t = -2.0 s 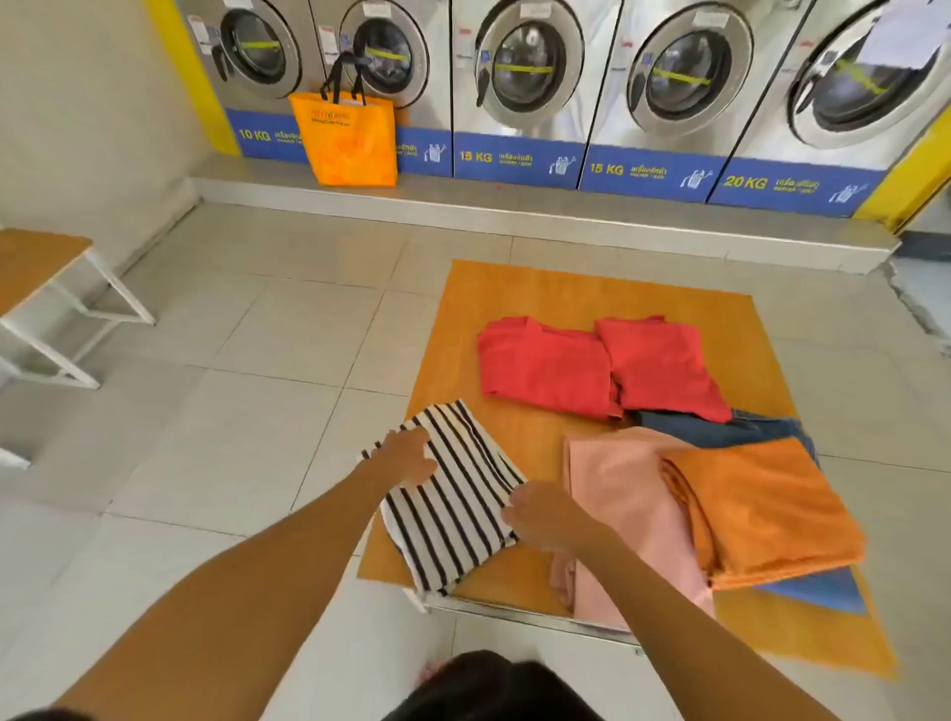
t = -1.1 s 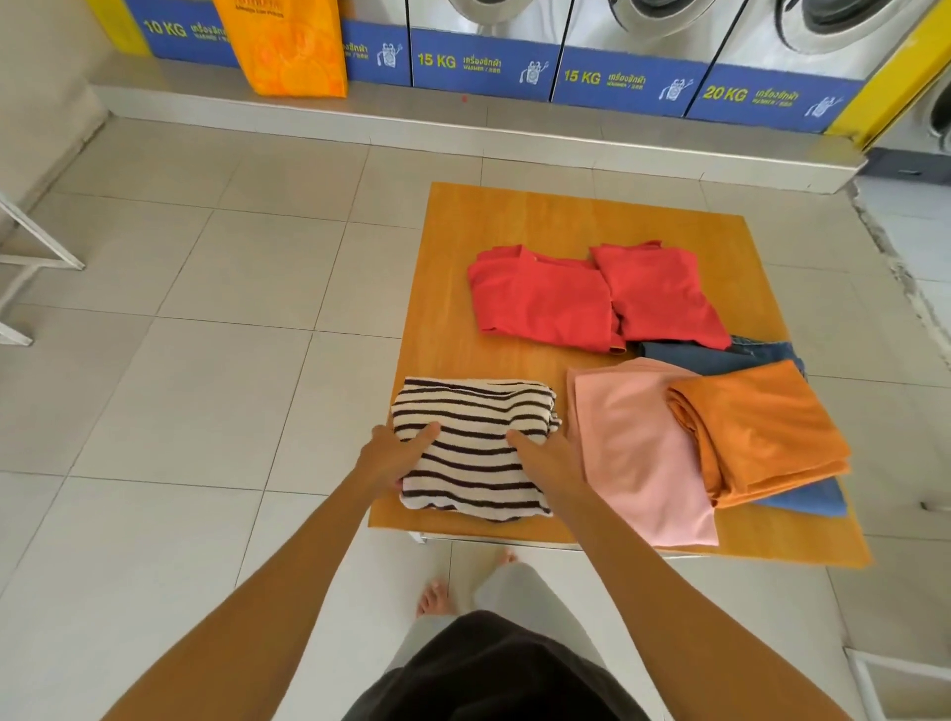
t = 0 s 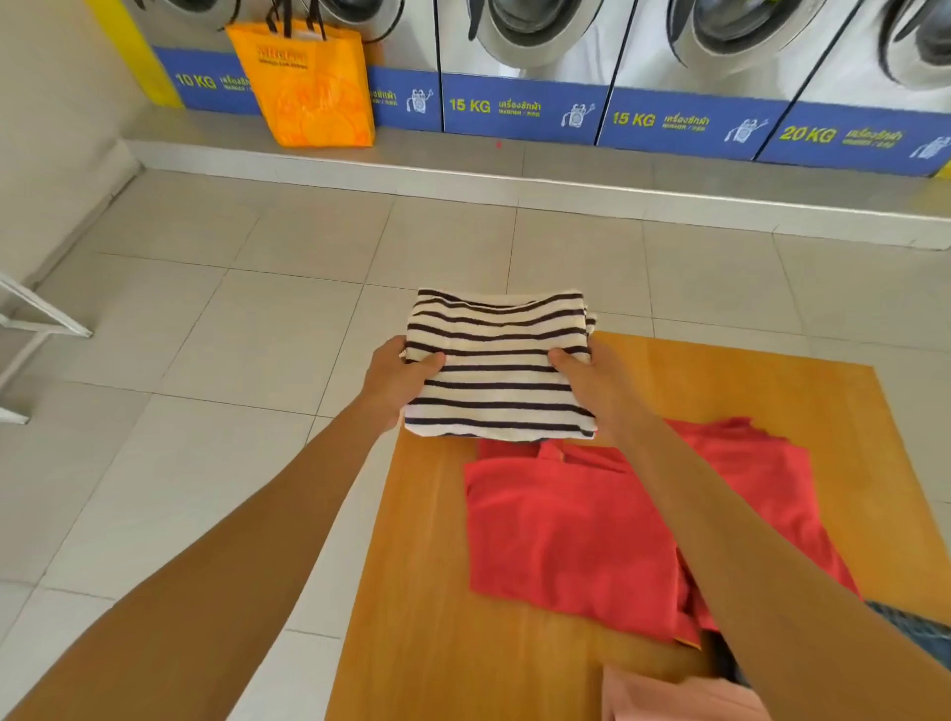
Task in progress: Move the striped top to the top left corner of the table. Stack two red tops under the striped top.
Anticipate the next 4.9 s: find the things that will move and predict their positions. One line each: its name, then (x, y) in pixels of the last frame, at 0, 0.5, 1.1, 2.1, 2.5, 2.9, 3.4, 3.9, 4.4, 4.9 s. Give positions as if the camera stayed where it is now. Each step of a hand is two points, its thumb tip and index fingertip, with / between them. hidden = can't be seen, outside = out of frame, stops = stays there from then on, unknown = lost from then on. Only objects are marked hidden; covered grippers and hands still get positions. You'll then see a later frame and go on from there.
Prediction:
red top with yellow tag: (572, 535) (572, 535) (572, 535) (475, 510) (474, 488) (482, 490) (468, 475) stops
red top: (758, 498) (758, 498) (758, 498) (758, 498) (758, 498) (758, 498) (758, 498) (757, 540) (621, 608) (450, 681)
left hand: (446, 356)/(426, 342) (446, 354)/(424, 338) (487, 492)/(467, 478) (425, 477)/(410, 476) (431, 456)/(407, 455) (437, 474)/(395, 443) (750, 504)/(736, 452) (741, 494)/(689, 450) (601, 605)/(572, 560) (410, 660)/(388, 637)
right hand: (551, 350)/(556, 341) (557, 362)/(566, 347) (661, 566)/(682, 543) (554, 480)/(571, 472) (556, 473)/(565, 476) (621, 484)/(619, 486) (797, 634)/(790, 631) (814, 583)/(788, 620) (699, 650)/(699, 630) (519, 682)/(550, 643)

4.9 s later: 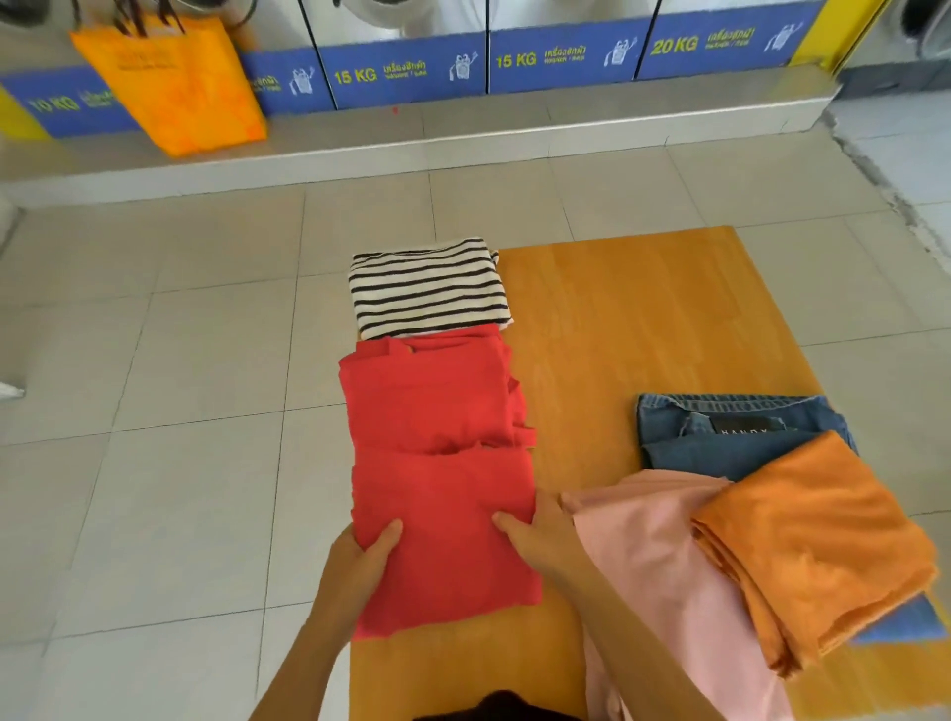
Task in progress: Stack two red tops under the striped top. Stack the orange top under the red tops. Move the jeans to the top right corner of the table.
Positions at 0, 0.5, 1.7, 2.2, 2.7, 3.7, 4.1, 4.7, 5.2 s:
orange top: (814, 544) (814, 544) (814, 544) (809, 544) (819, 559) (460, 709) (458, 701) (444, 690) (444, 690)
left hand: (406, 519)/(388, 520) (384, 558)/(368, 537) (766, 556)/(754, 563) (824, 559)/(769, 538) (797, 567)/(733, 529) (351, 702)/(352, 696) (351, 682)/(349, 681) (409, 660)/(399, 625) (673, 569)/(661, 520)
right hand: (495, 514)/(517, 489) (516, 518)/(531, 506) (903, 531)/(885, 522) (832, 495)/(862, 486) (863, 507)/(876, 521) (524, 667)/(531, 625) (517, 661)/(532, 614) (559, 642)/(560, 644) (709, 565)/(695, 573)

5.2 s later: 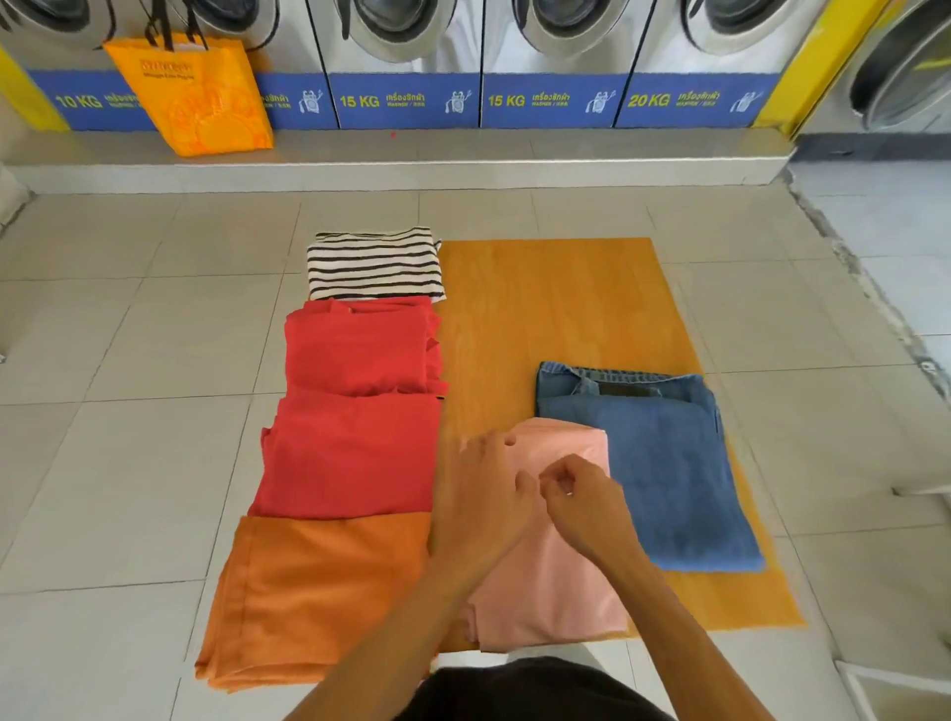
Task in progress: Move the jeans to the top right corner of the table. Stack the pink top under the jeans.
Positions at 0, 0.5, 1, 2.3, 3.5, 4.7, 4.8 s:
blue jeans: (658, 465) (658, 465) (646, 462) (499, 279) stops
pink top: (547, 543) (547, 543) (547, 543) (547, 543) (547, 543) (550, 521) (549, 516)
left hand: (518, 475)/(517, 439) (560, 405)/(526, 420) (603, 430)/(559, 435) (456, 260)/(437, 252) (535, 440)/(525, 411) (504, 509)/(459, 480) (511, 527)/(456, 487)
right hand: (552, 478)/(542, 485) (704, 457)/(722, 448) (685, 436)/(707, 465) (550, 256)/(551, 257) (571, 404)/(590, 406) (592, 540)/(592, 521) (597, 515)/(591, 504)

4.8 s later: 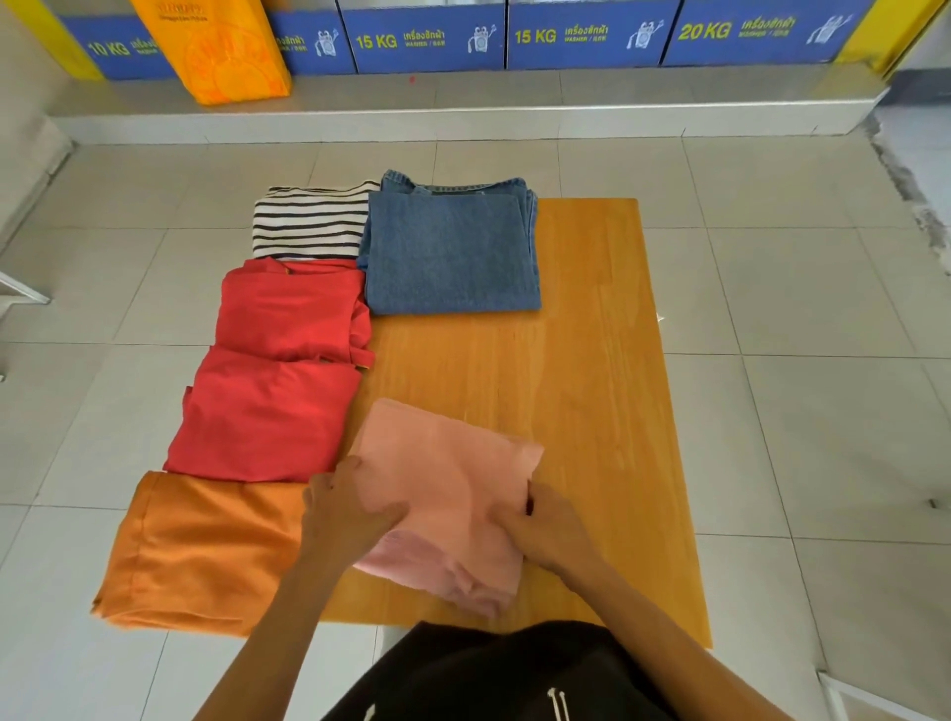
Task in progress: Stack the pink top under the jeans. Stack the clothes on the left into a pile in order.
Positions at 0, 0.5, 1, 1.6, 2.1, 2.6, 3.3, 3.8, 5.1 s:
red top with yellow tag: (293, 312) (293, 312) (293, 312) (293, 312) (293, 312) (293, 312) (293, 312) (284, 306) (307, 200)
pink top: (443, 501) (466, 487) (445, 371) (444, 365) (381, 335) stops
left hand: (407, 507)/(361, 460) (416, 521)/(399, 509) (392, 381)/(390, 379) (369, 399)/(360, 372) (323, 424)/(327, 394) (208, 409)/(221, 392) (205, 323)/(214, 311) (248, 294)/(236, 303) (266, 188)/(262, 199)
right hand: (491, 506)/(499, 492) (496, 483)/(529, 462) (489, 365)/(508, 349) (500, 384)/(521, 378) (475, 425)/(506, 401) (301, 413)/(315, 390) (308, 295)/(346, 308) (318, 284)/(348, 307) (356, 186)/(375, 196)

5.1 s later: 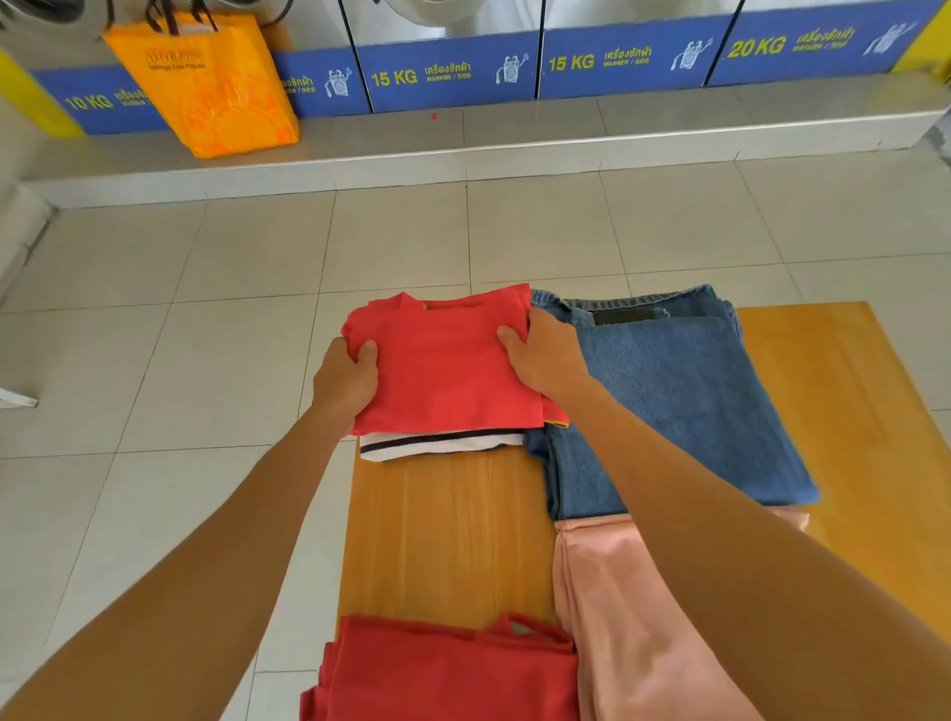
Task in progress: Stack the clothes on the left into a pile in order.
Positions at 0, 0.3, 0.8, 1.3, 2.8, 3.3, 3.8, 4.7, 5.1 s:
red top with yellow tag: (444, 363) (442, 367) (438, 375) (447, 436) stops
red top: (446, 676) (446, 676) (446, 676) outside (428, 338) (438, 355) (428, 439) stops
left hand: (369, 337)/(354, 342) (355, 343)/(342, 341) (358, 431)/(335, 427) (359, 708)/(307, 703) (353, 293)/(361, 323) (367, 321)/(369, 345) (355, 587)/(351, 568) outside outside
right hand: (500, 324)/(517, 328) (505, 325)/(525, 343) (528, 400)/(540, 376) outside (513, 293)/(529, 273) (515, 325)/(526, 321) (557, 551)/(559, 522) outside outside

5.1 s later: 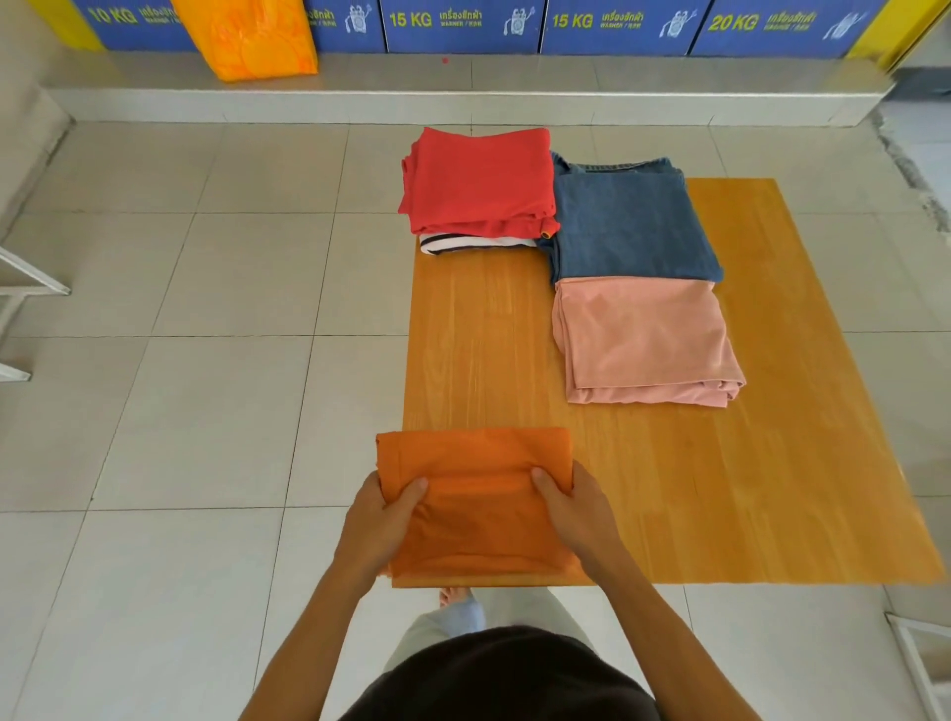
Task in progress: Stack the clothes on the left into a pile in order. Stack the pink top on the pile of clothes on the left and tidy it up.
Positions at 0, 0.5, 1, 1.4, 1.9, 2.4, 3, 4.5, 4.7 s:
orange top: (475, 502) (479, 276) (490, 85) (493, 119) (518, 107) stops
pink top: (646, 340) (646, 340) (646, 340) (646, 340) (646, 340) (646, 340) (625, 348) (480, 149) (480, 153)
left hand: (424, 471)/(392, 464) (414, 276)/(390, 278) (428, 93)/(407, 112) (433, 140)/(412, 164) (426, 190)/(390, 188) (574, 309)/(560, 314) (590, 311)/(565, 330) (418, 117)/(410, 150) (417, 122)/(406, 150)
right hand: (538, 463)/(550, 457) (544, 263)/(552, 264) (537, 96)/(543, 115) (532, 147)/(541, 153) (569, 186)/(574, 186) (650, 290)/(650, 286) (657, 316)/(667, 343) (533, 123)/(542, 141) (534, 130)/(543, 148)

